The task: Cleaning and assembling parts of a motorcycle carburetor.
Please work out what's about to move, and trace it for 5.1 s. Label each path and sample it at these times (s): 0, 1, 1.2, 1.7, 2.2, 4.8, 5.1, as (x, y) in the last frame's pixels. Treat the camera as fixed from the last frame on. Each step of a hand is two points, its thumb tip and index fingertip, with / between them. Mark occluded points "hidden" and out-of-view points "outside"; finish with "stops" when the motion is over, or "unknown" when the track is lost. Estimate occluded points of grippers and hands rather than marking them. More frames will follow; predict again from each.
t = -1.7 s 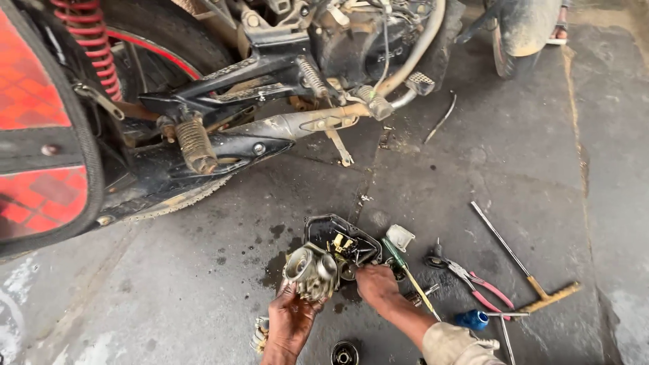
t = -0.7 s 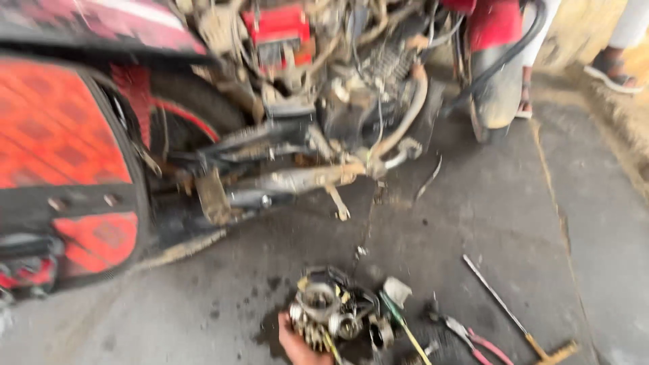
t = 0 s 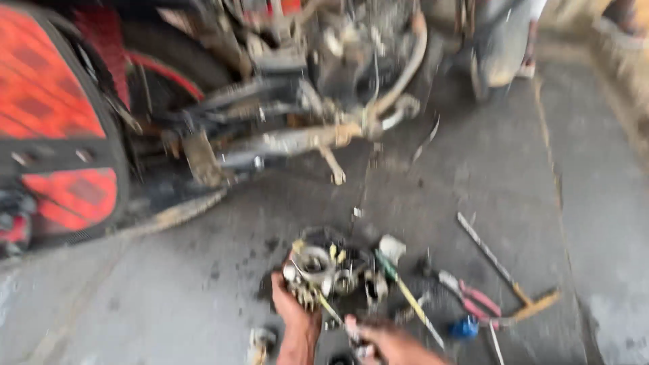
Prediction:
metal carburetor body: (309, 274) (291, 292) (294, 291) (288, 286) (282, 305) (313, 298) (317, 329)
small cleaning brush: (337, 317) (327, 322) (330, 321) (344, 302) (337, 299) (347, 326) (392, 250)
left hand: (281, 272)/(295, 258) (265, 308)/(273, 287) (269, 311)/(280, 295) (259, 293)/(259, 282) (242, 292)/(266, 281) (299, 267)/(304, 258) (297, 301)/(303, 289)
right hand: (353, 330)/(347, 335) (345, 349)/(338, 326) (350, 350)/(344, 324) (350, 319)/(344, 306) (341, 305)/(335, 297) (373, 344)/(378, 339) (401, 273)/(399, 286)

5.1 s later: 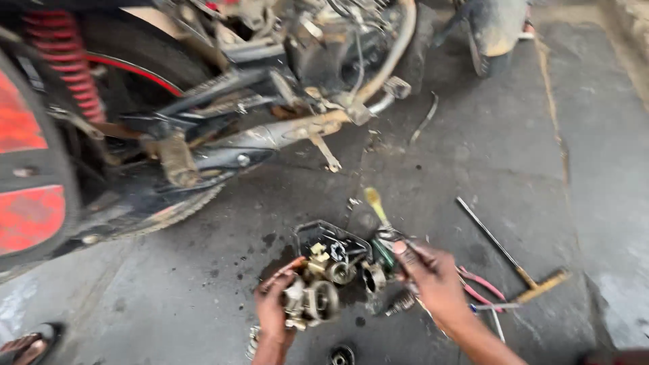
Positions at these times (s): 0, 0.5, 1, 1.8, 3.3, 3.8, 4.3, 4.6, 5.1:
metal carburetor body: (310, 303) (290, 308) (288, 294) (298, 294) (277, 274) (295, 272) (293, 273) (292, 275) (272, 274)
small cleaning brush: (388, 227) (349, 265) (349, 258) (368, 263) (352, 263) (323, 283) (340, 284) (328, 283) (327, 293)
left hand: (290, 276)/(298, 264) (263, 288)/(279, 279) (279, 280)/(286, 259) (272, 274)/(291, 257) (250, 260)/(275, 255) (261, 265)/(278, 256) (262, 265)/(282, 256) (259, 263)/(282, 256) (248, 279)/(273, 253)
right hand: (396, 250)/(395, 264) (357, 276)/(356, 271) (359, 271)/(356, 262) (380, 283)/(377, 271) (362, 272)/(357, 270) (353, 299)/(340, 284) (364, 304)/(353, 288) (352, 301)/(342, 285) (352, 311)/(340, 298)

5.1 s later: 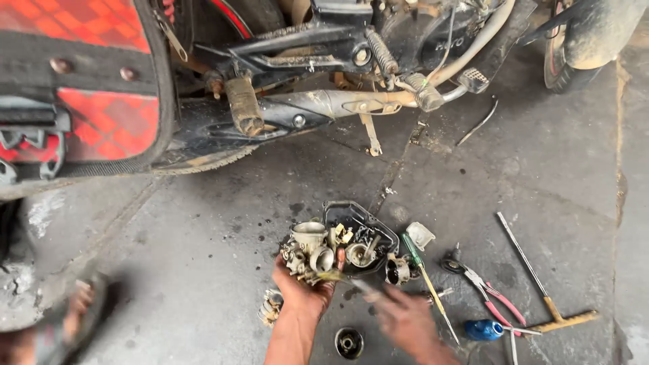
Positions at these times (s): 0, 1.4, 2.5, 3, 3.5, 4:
metal carburetor body: (309, 253) (312, 261) (328, 264) (322, 260) (326, 249) (317, 251)
small cleaning brush: (356, 284) (358, 306) (380, 268) (368, 291) (368, 281) (377, 266)
left hand: (285, 253)/(314, 233) (291, 267)/(313, 240) (299, 249)/(327, 246) (297, 257)/(334, 240) (293, 251)/(338, 232) (296, 239)/(318, 230)
right hand: (378, 307)/(369, 292) (372, 319)/(375, 309) (391, 276)/(385, 273) (384, 306)/(381, 287) (390, 299)/(387, 280) (391, 279)/(380, 265)

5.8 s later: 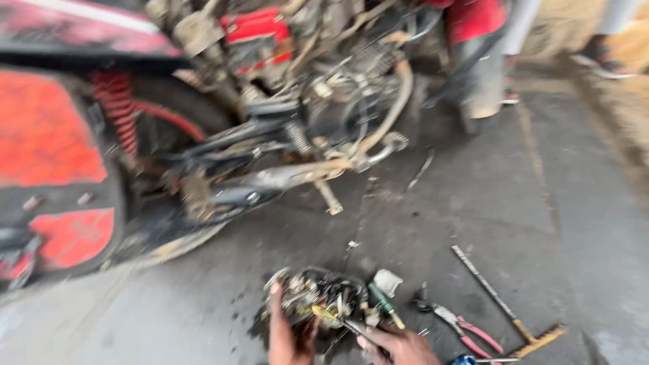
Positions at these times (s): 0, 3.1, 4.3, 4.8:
metal carburetor body: (299, 297) (305, 292) (296, 285) outside
small cleaning brush: (347, 324) (331, 332) (337, 297) (359, 305)
left hand: (271, 292)/(289, 289) (298, 286)/(285, 283) (265, 279)/(309, 280) outside
right hand: (360, 344)/(353, 324) (358, 347)/(357, 331) (351, 320)/(347, 299) (370, 318)/(369, 302)

